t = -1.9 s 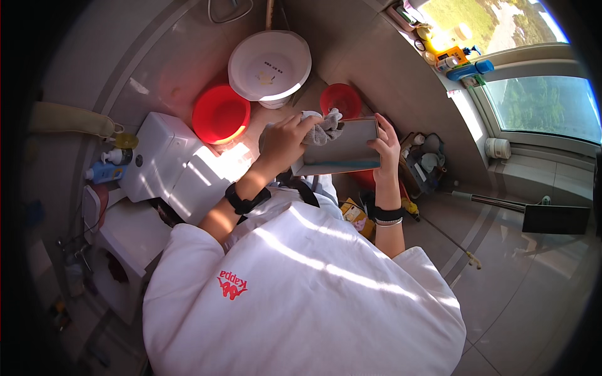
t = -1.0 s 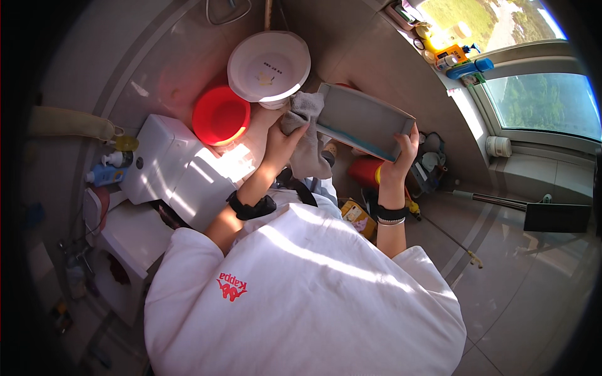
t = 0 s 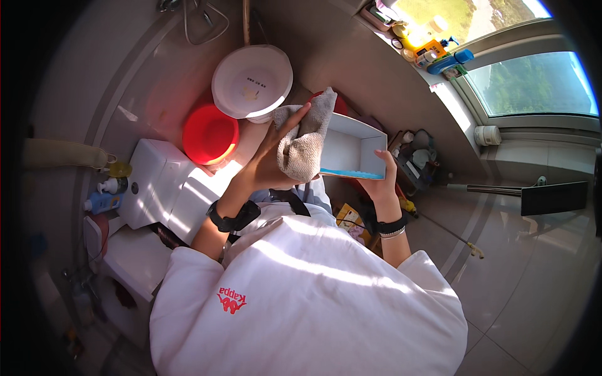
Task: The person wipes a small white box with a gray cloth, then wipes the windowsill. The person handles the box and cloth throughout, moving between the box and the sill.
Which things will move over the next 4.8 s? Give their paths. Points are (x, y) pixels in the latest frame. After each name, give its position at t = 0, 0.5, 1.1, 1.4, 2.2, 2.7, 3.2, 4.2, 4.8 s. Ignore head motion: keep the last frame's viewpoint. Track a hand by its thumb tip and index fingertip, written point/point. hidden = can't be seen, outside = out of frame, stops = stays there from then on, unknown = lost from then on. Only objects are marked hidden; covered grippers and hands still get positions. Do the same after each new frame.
small white cardboard box: (352, 148) (346, 178) (356, 149) (374, 116) (381, 119) (350, 144) (366, 148) (373, 123) (337, 136)
gray cloth: (305, 139) (302, 124) (333, 99) (356, 123) (339, 123) (313, 125) (337, 116) (316, 128) (313, 74)
left hand: (315, 179)/(309, 106) (300, 166)/(310, 143) (345, 130)/(334, 83) (369, 172)/(368, 119) (349, 123)/(350, 124) (329, 89)/(334, 84) (349, 135)/(339, 110) (323, 93)/(338, 99) (299, 108)/(315, 114)
right hand: (380, 152)/(365, 141) (378, 168)/(355, 158) (372, 131)/(356, 132) (389, 121)/(375, 120) (388, 129)/(381, 127) (363, 155)/(357, 148) (384, 153)/(371, 146) (378, 140)/(376, 133) (347, 151)/(340, 146)

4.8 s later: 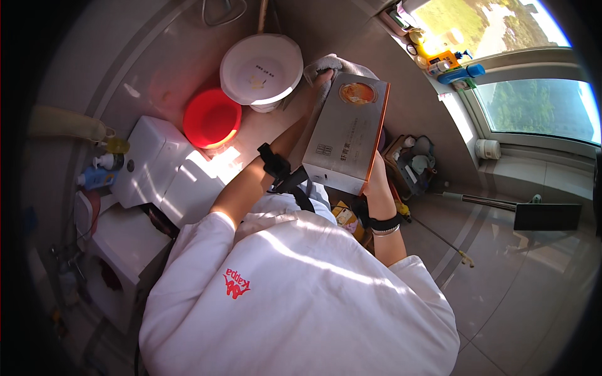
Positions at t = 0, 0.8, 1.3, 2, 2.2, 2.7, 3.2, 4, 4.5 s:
small white cardboard box: (348, 132) (378, 108) (373, 123) (378, 136) (377, 141) (372, 160) (393, 158) (435, 135) (428, 141)
gray cloth: (334, 68) (336, 117) (328, 101) (310, 115) (340, 108) (330, 134) (358, 125) (388, 102) (440, 105)
left hand: (316, 99)/(329, 107) (353, 121)/(339, 112) (334, 90)/(322, 80) (324, 93)/(330, 98) (347, 129)/(340, 111) (348, 122)/(353, 119) (367, 109)/(366, 113) (413, 100)/(408, 109) (439, 105)/(433, 109)
right hand: (357, 148)/(350, 142) (364, 126)/(361, 122) (355, 138)/(354, 134) (370, 153)/(368, 146) (364, 155)/(362, 150) (365, 177)/(361, 177) (387, 171)/(377, 171) (433, 146)/(425, 147) (427, 157)/(415, 161)

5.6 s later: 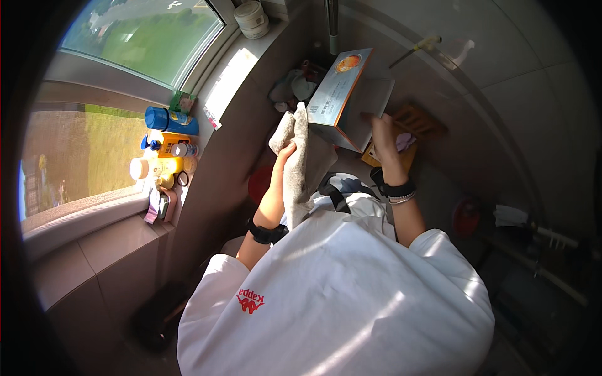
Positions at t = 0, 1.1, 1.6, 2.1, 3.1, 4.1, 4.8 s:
small white cardboard box: (350, 100) (320, 130) (320, 131) (320, 133) (335, 113) (340, 78) (350, 75)
gray cloth: (296, 158) (264, 162) (265, 142) (272, 128) (290, 121) (314, 96) (324, 98)
left hand: (289, 147)/(307, 144) (251, 134)/(268, 124) (267, 120)/(273, 117) (281, 140)/(267, 130) (308, 131)/(290, 111) (349, 117)/(342, 88) (351, 129)/(351, 100)
right hand: (365, 111)/(358, 110) (363, 127)/(362, 87) (352, 130)/(351, 110) (348, 125)/(351, 107) (371, 120)/(352, 126) (374, 109)/(350, 109) (379, 107)/(357, 104)

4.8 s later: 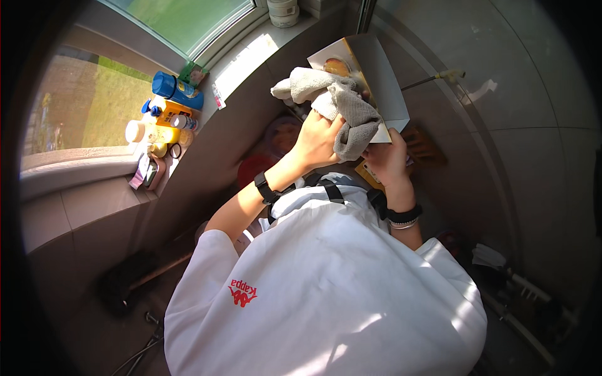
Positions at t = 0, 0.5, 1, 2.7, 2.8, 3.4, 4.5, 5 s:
small white cardboard box: (365, 86) (371, 79) (366, 79) (352, 103) (352, 105) (347, 142) (385, 196) (389, 199)
gray cloth: (334, 103) (336, 107) (341, 118) (320, 98) (318, 97) (279, 132) (297, 163) (314, 162)
left hand: (354, 140)/(360, 112) (356, 148)/(358, 114) (356, 157)/(360, 123) (314, 79)/(309, 62) (311, 79)/(310, 66) (307, 152)/(308, 122) (295, 153)/(290, 142) (307, 179)/(305, 164)
right hand: (386, 125)/(365, 117) (390, 122)/(374, 114) (392, 121)/(374, 113) (361, 139)/(342, 136) (361, 142)/(343, 139) (373, 177)/(364, 164) (378, 212)/(372, 214) (380, 215)/(375, 215)

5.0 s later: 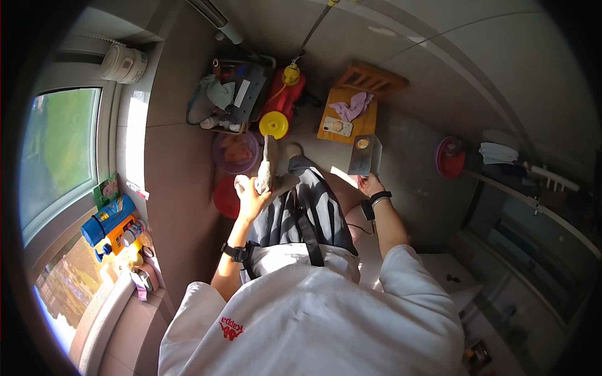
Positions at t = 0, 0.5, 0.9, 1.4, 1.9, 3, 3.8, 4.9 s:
small white cardboard box: (365, 156) (365, 150) (367, 140) (366, 138) stops
gray cloth: (265, 171) (264, 173) (268, 180) (268, 180) (270, 173) (226, 195) (168, 140) (146, 98)
left hand: (268, 193)/(258, 179) (266, 200)/(253, 183) (262, 204)/(256, 191) (268, 203)/(258, 193) (268, 192)/(260, 182) (196, 196)/(205, 192) (204, 221)/(198, 216) (193, 249)/(189, 244)
right hand: (367, 172)/(362, 174) (358, 165)/(353, 162) (359, 156)/(356, 154) (358, 156)/(354, 153) (359, 157)/(349, 159) (238, 184)/(231, 180) (160, 128)/(160, 119) (138, 124)/(133, 106)

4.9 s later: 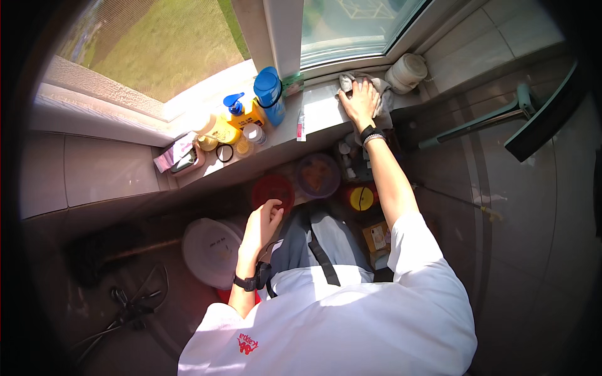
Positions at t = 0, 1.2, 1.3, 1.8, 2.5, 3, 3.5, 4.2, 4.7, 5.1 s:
gray cloth: (369, 96) (356, 110) (353, 118) (355, 108) (356, 103) (352, 111) (355, 116) (359, 97) (345, 112) (346, 112)
small white and pink tube: (301, 125) (290, 114) stops
left hand: (281, 212)/(279, 204) (307, 142)/(302, 126) (306, 141)/(301, 125) (305, 159)/(301, 146) (307, 187)/(305, 180) (293, 196)/(292, 190) (297, 200)/(295, 194) (297, 207)/(295, 201) (304, 212)/(302, 206) (311, 207)/(308, 198)
right hand: (343, 94)/(355, 81) (340, 117)/(334, 104) (343, 123)/(337, 111) (342, 107)/(338, 98) (344, 99)/(339, 93) (349, 112)/(342, 103) (351, 119)/(342, 108) (348, 90)/(348, 88) (322, 116)/(310, 105) (340, 133)/(327, 116)

